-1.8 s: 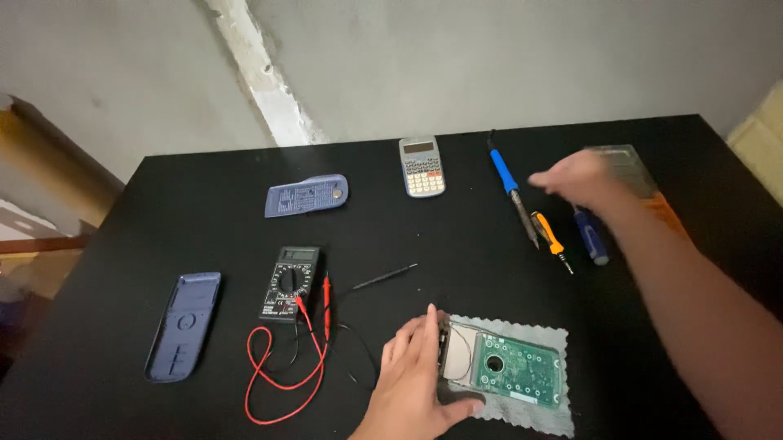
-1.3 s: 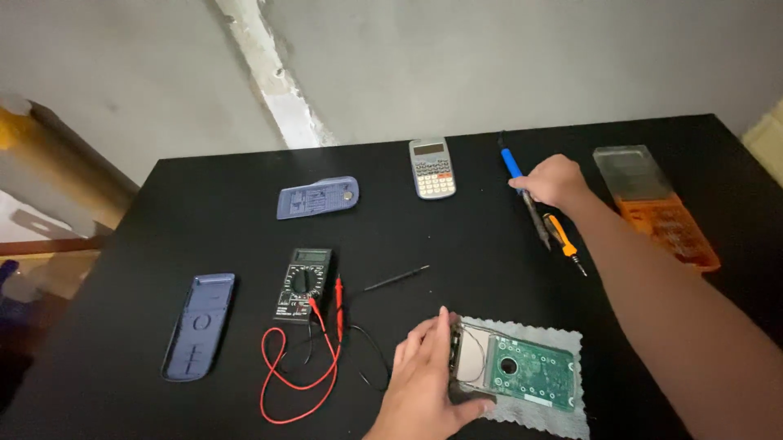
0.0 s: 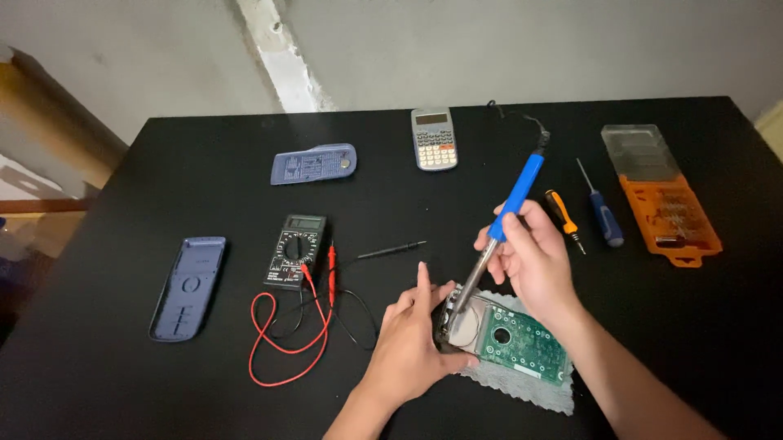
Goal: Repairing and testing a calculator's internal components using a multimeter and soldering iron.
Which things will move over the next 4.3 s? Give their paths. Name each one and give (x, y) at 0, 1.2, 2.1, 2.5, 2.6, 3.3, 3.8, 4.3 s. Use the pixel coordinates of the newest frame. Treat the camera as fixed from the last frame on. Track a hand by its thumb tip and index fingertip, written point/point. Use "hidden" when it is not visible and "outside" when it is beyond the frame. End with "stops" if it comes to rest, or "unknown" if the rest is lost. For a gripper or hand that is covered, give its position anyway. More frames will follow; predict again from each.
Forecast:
blue soldering iron: (502, 229) (481, 242) (480, 238) (478, 240) (478, 239) (471, 236) (463, 232) (459, 236)
left hand: (471, 371)/(422, 266) (473, 371)/(423, 268) (461, 360)/(435, 341) (473, 383)/(467, 362) (467, 375)/(468, 356) (456, 373)/(465, 354) (458, 364)/(468, 348) (516, 419)/(470, 347)
right hand: (511, 216)/(498, 214) (482, 240)/(472, 226) (482, 239)/(472, 226) (481, 240)/(470, 227) (482, 238)/(472, 227) (472, 235)/(459, 223) (465, 233)/(451, 219) (461, 233)/(448, 220)

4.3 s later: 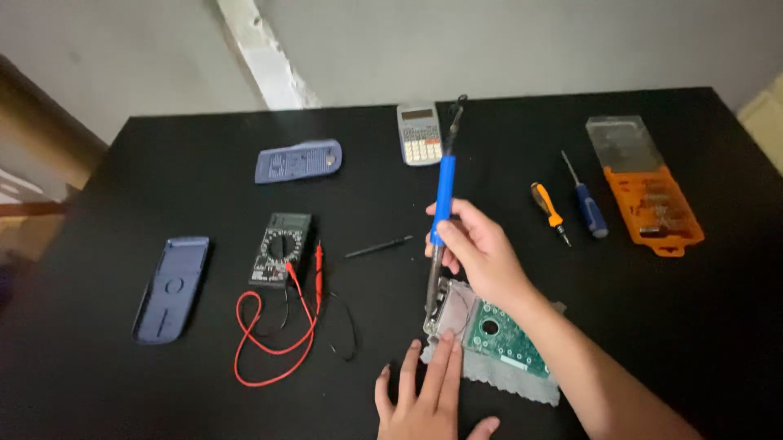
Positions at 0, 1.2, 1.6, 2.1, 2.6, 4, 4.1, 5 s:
blue soldering iron: (439, 230) (437, 230) (439, 228) (440, 229) (444, 227) (490, 180) (490, 180) (458, 187)
opened calculator with green circuit board: (492, 330) (489, 324) (490, 325) (491, 326) (491, 325) (462, 263) stops
grey cloth with scalloped edges: (494, 346) (492, 340) (493, 342) (493, 343) (493, 341) (469, 279) stops
left hand: (501, 411)/(455, 341) (496, 411)/(452, 339) (504, 409)/(453, 339) (504, 408)/(455, 339) (503, 410)/(466, 344) (504, 296)/(489, 250) (504, 297)/(490, 250) (522, 349)/(498, 287)
right hand: (442, 227)/(429, 214) (441, 224)/(426, 210) (443, 223)/(429, 209) (443, 222)/(429, 209) (449, 220)/(433, 202) (502, 170)/(482, 158) (503, 170)/(483, 158) (461, 186)/(455, 169)

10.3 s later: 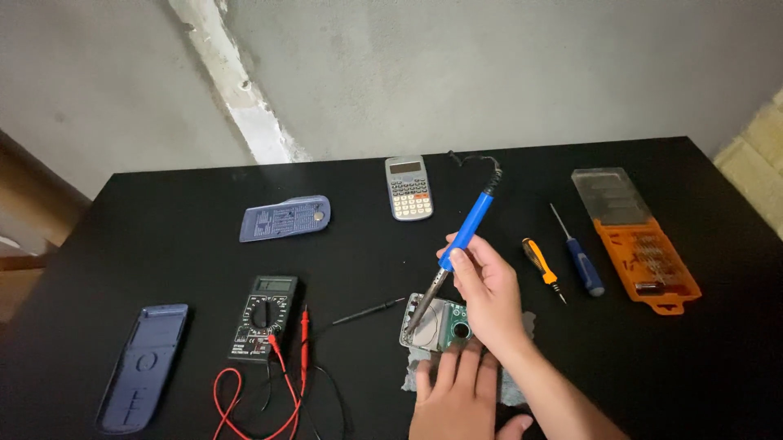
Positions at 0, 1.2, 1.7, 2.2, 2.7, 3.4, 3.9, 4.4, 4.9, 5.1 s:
blue soldering iron: (453, 255) (454, 257) (455, 257) (489, 210) (494, 212) stops
opened calculator with green circuit board: (461, 330) (462, 328) (462, 327) (464, 328) (465, 330) (465, 330) (467, 325) (464, 329) (477, 362) (479, 367)
grey cloth with scalloped edges: (469, 354) (469, 354) (469, 354) (469, 354) (469, 354) (469, 354) (474, 366) stops
left hand: (531, 415)/(493, 350) (527, 417)/(493, 348) (527, 417)/(493, 347) (528, 415)/(494, 348) (532, 415)/(500, 351) (530, 417)/(496, 349) outside/(471, 380) outside/(471, 394) outside/(486, 432) (449, 422)/(448, 405)
right hand: (456, 257)/(447, 240) (458, 255)/(450, 238) (458, 254)/(450, 237) (494, 200)/(482, 191) (487, 198)/(498, 212) (473, 259)/(470, 229) (449, 356)/(458, 292) (451, 356)/(449, 298) (469, 399)/(450, 332) (473, 407)/(452, 334)

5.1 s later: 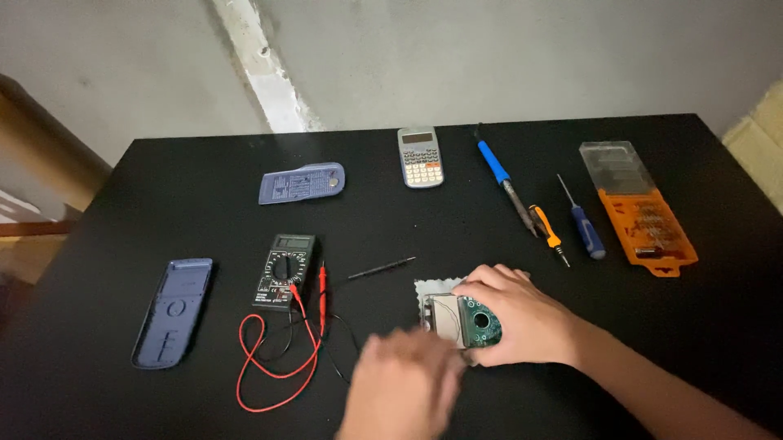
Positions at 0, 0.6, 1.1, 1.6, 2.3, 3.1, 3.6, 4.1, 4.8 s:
black multimeter: (284, 271) (284, 271) (284, 271) (284, 271) (284, 271) (284, 271) (284, 271) (284, 271) (354, 257)
red test probe: (323, 293) (323, 293) (323, 293) (323, 293) (345, 282) (386, 377) (388, 381) (291, 364) (359, 273)
black test probe: (380, 268) (380, 268) (380, 268) (373, 266) (434, 239) (473, 382) (470, 384) (477, 389) (476, 397)
left hand: (452, 369)/(452, 355) (411, 289)/(414, 289) (359, 275)/(366, 266) (300, 284)/(311, 292) (336, 274)/(341, 270) (400, 378)/(406, 357) (402, 386)/(409, 362) (308, 324)/(325, 324) (375, 276)/(347, 274)
right hand: (474, 362)/(456, 296) (472, 360)/(456, 296) (470, 328)/(458, 272) (394, 263)/(391, 257) (428, 222)/(419, 220) (449, 373)/(463, 382) (445, 375)/(457, 384) (464, 369)/(465, 367) (461, 380)/(458, 376)

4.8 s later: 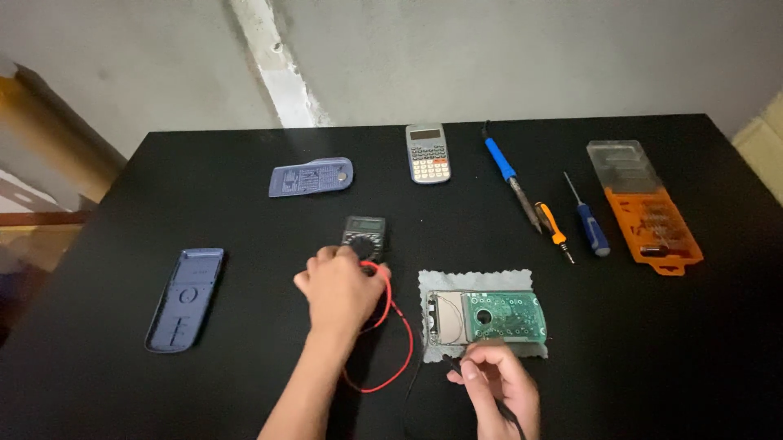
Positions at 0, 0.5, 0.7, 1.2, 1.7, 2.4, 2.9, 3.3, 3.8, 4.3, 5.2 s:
red test probe: (366, 264) (380, 262) (356, 267) (395, 333) (402, 366) (398, 372) (409, 388) (414, 397) (416, 396) (420, 395) (423, 387)
black test probe: (482, 385) (482, 381) (480, 376) (450, 384) (472, 387) (469, 382) (468, 379) (464, 378) (461, 377) (455, 372) (454, 367)
left hand: (381, 267)/(354, 265) (405, 257)/(362, 266) (361, 259)/(342, 266) (392, 347)/(394, 340) (402, 377)/(403, 366) (396, 384)/(380, 394) (424, 376)/(420, 374) (422, 377)/(427, 346) (423, 380)/(427, 347) (426, 381)/(427, 343) (424, 380)/(425, 340)
right hand: (467, 369)/(464, 365) (468, 362)/(467, 357) (465, 366)/(465, 358) (428, 385)/(428, 374) (443, 383)/(459, 383) (500, 369)/(472, 371) (450, 359)/(445, 348) (450, 356)/(442, 345) (447, 354)/(438, 342) (448, 356)/(438, 342) (452, 358)/(446, 348)

